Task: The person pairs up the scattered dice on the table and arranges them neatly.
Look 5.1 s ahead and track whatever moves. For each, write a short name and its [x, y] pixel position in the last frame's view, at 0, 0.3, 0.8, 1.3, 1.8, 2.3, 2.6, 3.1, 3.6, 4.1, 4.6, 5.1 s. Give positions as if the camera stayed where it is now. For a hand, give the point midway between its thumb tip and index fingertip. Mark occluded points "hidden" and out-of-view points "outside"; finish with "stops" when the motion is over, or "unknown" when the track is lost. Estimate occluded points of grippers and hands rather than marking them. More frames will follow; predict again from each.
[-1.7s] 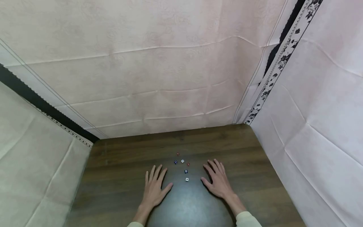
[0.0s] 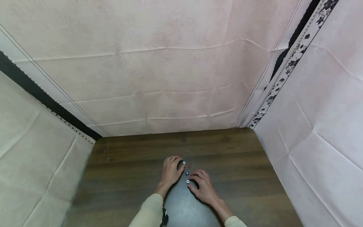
white die: [184, 163] [184, 163] [184, 163] [184, 164] [183, 164] [183, 163] [184, 163] [184, 163] [184, 162] [183, 161] [180, 166] [180, 184]
left hand: [183, 162] [183, 163] [183, 164] [182, 165] [182, 165] [182, 164] [182, 164] [182, 164] [183, 163] [182, 162] [180, 167] [180, 185]

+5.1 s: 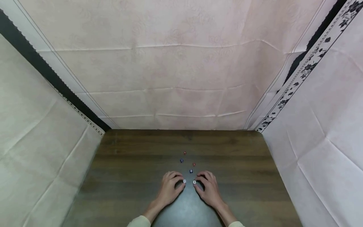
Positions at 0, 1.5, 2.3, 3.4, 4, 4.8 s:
white die: [184, 181] [191, 182] stops
right hand: [193, 183] [192, 183] [192, 183] [193, 183] [195, 172] [191, 171]

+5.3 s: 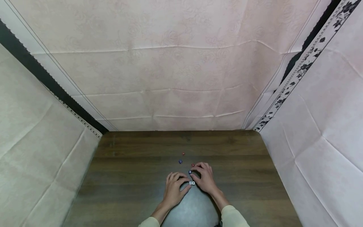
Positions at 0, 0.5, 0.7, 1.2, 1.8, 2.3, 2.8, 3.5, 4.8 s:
left hand: [190, 184] [189, 184] [190, 184] [190, 184] [190, 184] [190, 184] [190, 184] [191, 183] [178, 163]

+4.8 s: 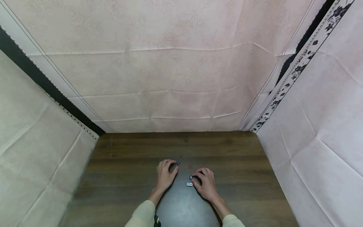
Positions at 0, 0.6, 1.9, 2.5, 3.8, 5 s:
blue die: [178, 163] [178, 163] [178, 163] [181, 169] [187, 177] [188, 178]
left hand: [176, 165] [177, 163] [177, 164] [180, 170] [187, 178] [187, 178]

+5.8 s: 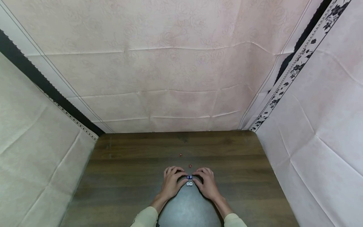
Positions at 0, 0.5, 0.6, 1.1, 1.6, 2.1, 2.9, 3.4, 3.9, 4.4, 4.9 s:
right hand: [191, 177] [192, 177] [192, 177] [193, 169] [190, 166] [189, 166] [190, 168] [190, 170] stops

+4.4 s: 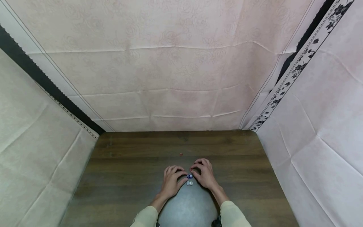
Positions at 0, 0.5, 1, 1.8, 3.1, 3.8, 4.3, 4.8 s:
small red die: [181, 154] [181, 154] [181, 154] [181, 154] [181, 154] [184, 162] [187, 169] [189, 170]
left hand: [187, 177] [186, 176] [180, 171] [178, 156] [180, 155] [182, 163] [185, 169] [187, 170]

